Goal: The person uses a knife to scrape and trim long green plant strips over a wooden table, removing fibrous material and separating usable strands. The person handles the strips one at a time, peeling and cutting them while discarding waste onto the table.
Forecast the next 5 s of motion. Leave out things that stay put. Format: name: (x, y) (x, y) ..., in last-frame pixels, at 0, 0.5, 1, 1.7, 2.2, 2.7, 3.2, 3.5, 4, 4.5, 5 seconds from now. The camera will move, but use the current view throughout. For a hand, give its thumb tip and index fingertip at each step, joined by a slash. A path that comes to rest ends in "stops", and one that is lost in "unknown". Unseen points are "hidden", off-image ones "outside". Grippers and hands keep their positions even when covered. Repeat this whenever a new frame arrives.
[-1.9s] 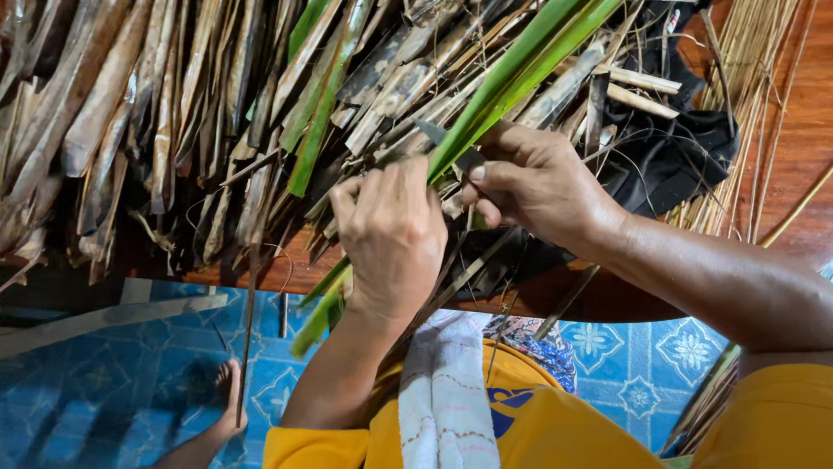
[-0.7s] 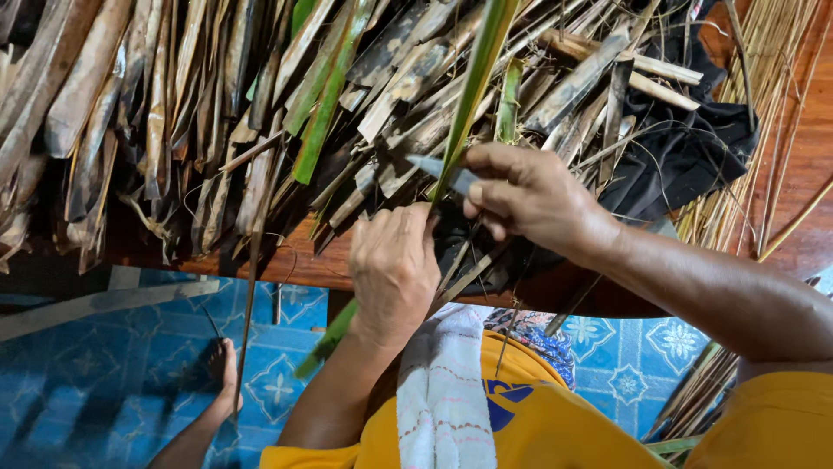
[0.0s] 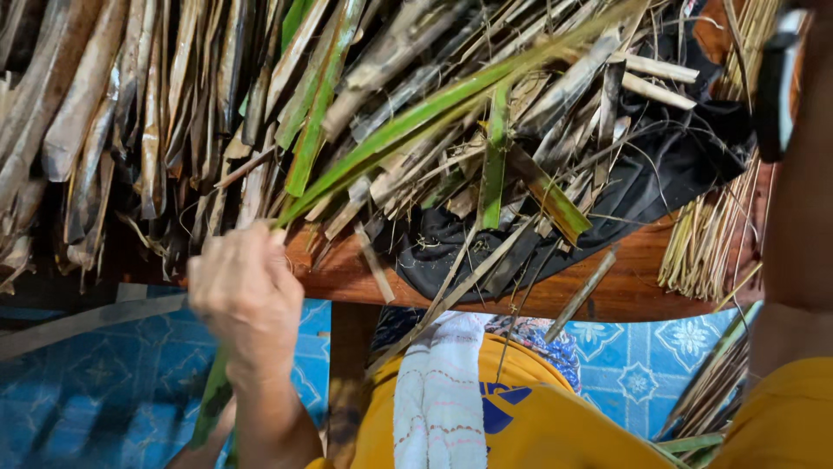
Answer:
small knife: (514, 98) (567, 22) (499, 52) (482, 24) (433, 114) (421, 40) hidden hidden hidden (578, 41) (633, 25)
green palm leaf with thin midrib: (410, 128) (312, 134) (359, 180) (370, 134) (372, 159) (314, 124) (432, 110) (399, 60) (383, 28) (468, 109) (471, 150)
glossy green leaf strip: hidden hidden (380, 116) (412, 59) (404, 122) (404, 122) (404, 122) (353, 31) (296, 26) stops
pile of dried leaf scraps: (488, 91) (488, 91) (488, 91) (459, 90) (472, 81) (458, 93) (474, 96) (465, 64) (449, 52) stops
left hand: (277, 236)/(272, 231) (385, 27)/(396, 55) (318, 197)/(293, 165) (375, 215)/(363, 207) (351, 258)/(340, 242) (297, 230)/(277, 221) (387, 182)/(384, 178) (368, 119)/(359, 112) (358, 93)/(349, 83) (460, 159)/(454, 141) (455, 233)/(442, 174)

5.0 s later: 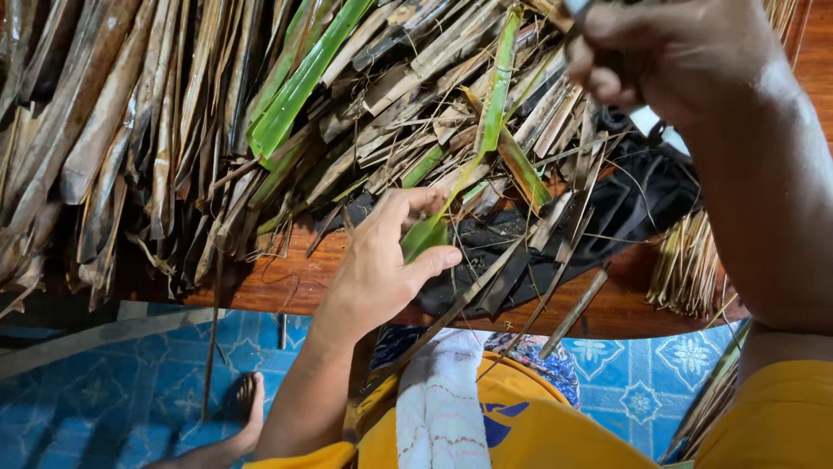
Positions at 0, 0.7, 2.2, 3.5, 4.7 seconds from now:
small knife: (612, 63) (476, 177) (486, 194) (462, 202) (512, 81)
green palm leaf with thin midrib: (466, 176) (460, 93) (484, 123) (471, 125) (464, 136)
left hand: (452, 255)/(439, 198) (451, 197)/(450, 188) (460, 202)/(441, 207) (429, 220)/(431, 223) (427, 230)/(414, 239)
right hand: (592, 24)/(588, 45) (479, 182)/(453, 141) (490, 202)/(468, 176) (474, 206)/(441, 181) (525, 86)/(488, 88)

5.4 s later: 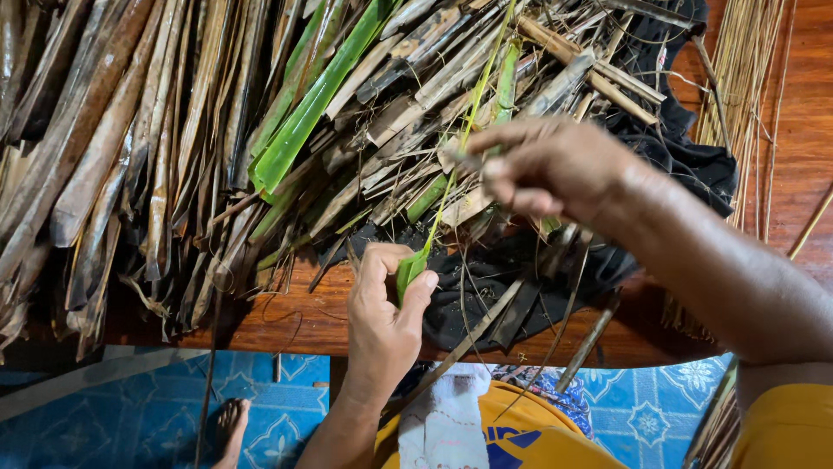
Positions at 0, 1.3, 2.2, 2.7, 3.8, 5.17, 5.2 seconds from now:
small knife: (482, 164) (495, 165) (468, 195) (493, 149) (478, 191) (516, 136) (506, 153)
green palm leaf with thin midrib: (461, 150) (458, 191) (455, 167) (457, 179) (456, 200) (461, 206) (461, 207)
left hand: (426, 276)/(411, 281) (441, 287)/(409, 273) (414, 283)/(431, 279) (410, 295)/(425, 286) (423, 285)/(440, 289) (414, 315)/(423, 312) (414, 314)/(423, 312)
right hand: (488, 177)/(464, 161) (507, 171)/(483, 159) (479, 200)/(443, 195) (499, 156)/(479, 134) (486, 196)/(458, 191) (532, 153)/(489, 136) (534, 162)/(484, 148)

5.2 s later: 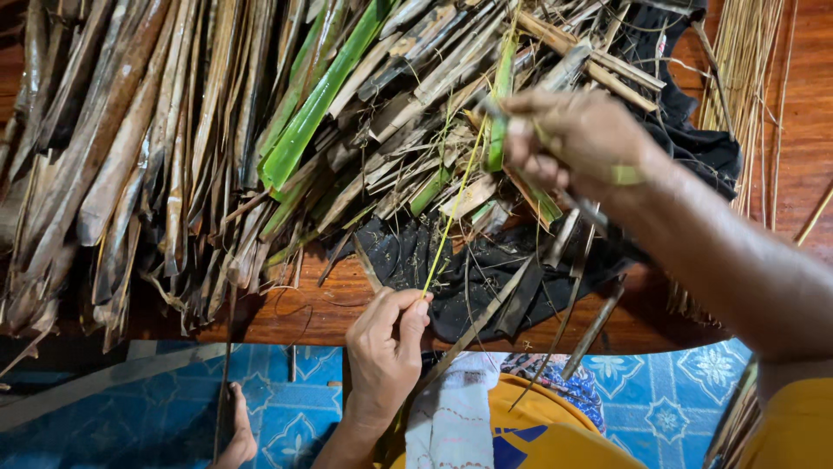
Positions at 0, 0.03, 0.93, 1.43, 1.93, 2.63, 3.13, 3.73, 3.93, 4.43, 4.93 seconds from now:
small knife: (510, 124) (501, 141) (469, 251) (477, 209) (481, 209) (471, 269) (488, 216) (507, 153) (465, 289) (499, 144) (467, 257)
green palm leaf with thin midrib: (459, 195) (460, 196) (454, 255) (446, 220) (451, 228) (461, 242) (456, 243) (454, 241) (455, 235) (450, 235) (455, 229)
left hand: (417, 302)/(426, 300) (417, 301)/(426, 300) (430, 312)/(446, 316) (425, 258)/(437, 249) (439, 259)/(451, 262) (445, 280)/(445, 288) (434, 289)/(441, 290) (428, 295)/(438, 296) (430, 289)/(438, 290) (420, 302)/(432, 299) (440, 263)/(441, 272)
right hand: (526, 140)/(484, 126) (529, 149)/(479, 137) (477, 259)/(460, 264) (478, 215)/(462, 199) (488, 218)/(463, 198) (482, 275)/(446, 261) (499, 225)/(461, 204) (515, 161)/(482, 152) (469, 300)/(432, 284) (510, 153)/(483, 134) (478, 264)/(445, 244)

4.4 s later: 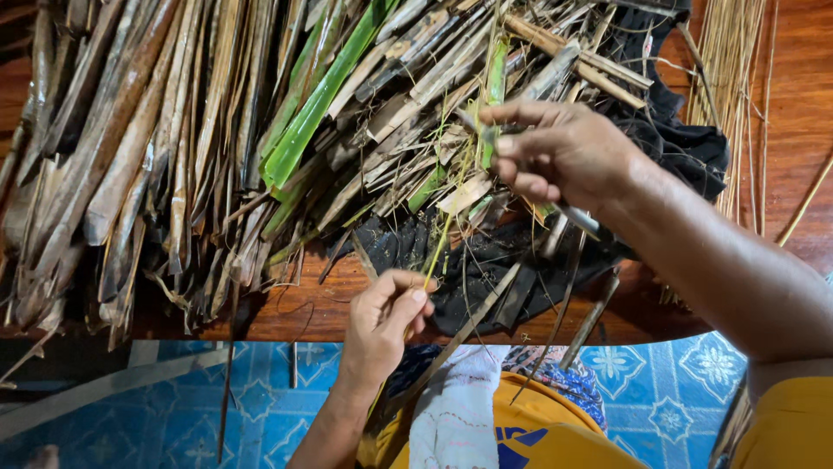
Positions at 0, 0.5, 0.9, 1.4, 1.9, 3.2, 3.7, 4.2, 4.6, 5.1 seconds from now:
small knife: (493, 137) (464, 248) (474, 232) (449, 221) (524, 75) (471, 165) (477, 144) (466, 167) (448, 249) (472, 161)
green palm leaf with thin midrib: (448, 228) (452, 221) (443, 236) (432, 232) (432, 238) (428, 230) (433, 241) (438, 228) (435, 226) (431, 224)
left hand: (419, 294)/(430, 291) (438, 255)/(440, 264) (432, 265)/(441, 269) (423, 252)/(434, 258) (412, 290)/(418, 295) (415, 268)/(424, 275) (419, 290)/(428, 295) (429, 260)/(445, 266) (420, 251)/(425, 257) (419, 256)/(426, 264)
right hand: (504, 145)/(478, 128) (476, 254)/(443, 236) (487, 237)/(449, 219) (461, 228)/(431, 216) (533, 93)/(503, 72) (474, 175)/(447, 156) (487, 149)/(461, 133) (474, 174)/(446, 161) (457, 257)/(423, 237) (479, 166)/(455, 153)

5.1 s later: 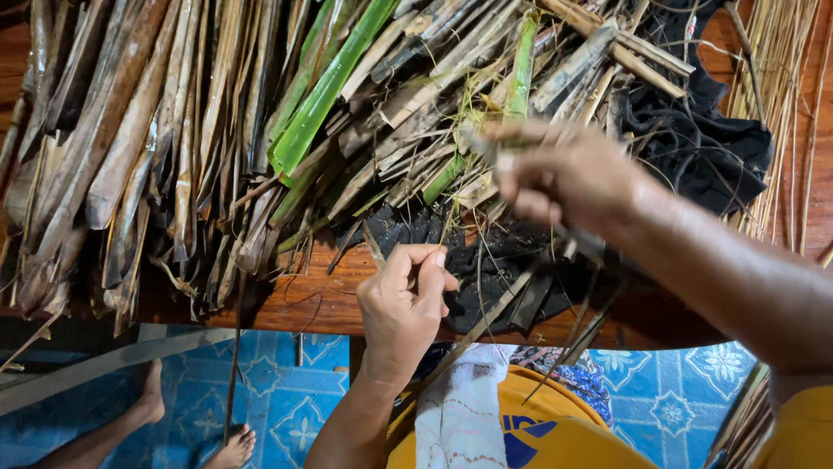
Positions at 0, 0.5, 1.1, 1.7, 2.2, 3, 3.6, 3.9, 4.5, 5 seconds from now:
small knife: (495, 155) (492, 152) (471, 219) (468, 230) (469, 222) (514, 126) (530, 109) (474, 215) (474, 208) (472, 222)
green palm leaf with thin midrib: (448, 221) (449, 234) (458, 219) (445, 221) (440, 225) (439, 231) (448, 226) (451, 233) (450, 233) (458, 244)
left hand: (435, 255)/(441, 263) (438, 271)/(444, 275) (449, 232)/(449, 237) (437, 235)/(441, 245) (430, 250)/(438, 251) (428, 270)/(437, 274) (431, 263)/(437, 261) (442, 257)/(444, 257) (439, 257)/(443, 260) (443, 261)/(456, 272)
right hand: (502, 161)/(476, 146) (502, 159)/(473, 132) (479, 226)/(446, 208) (481, 237)/(443, 217) (487, 234)/(438, 208) (524, 140)/(488, 121) (540, 128)/(505, 117) (486, 231)/(447, 206) (481, 219)/(447, 201) (483, 236)/(449, 217)

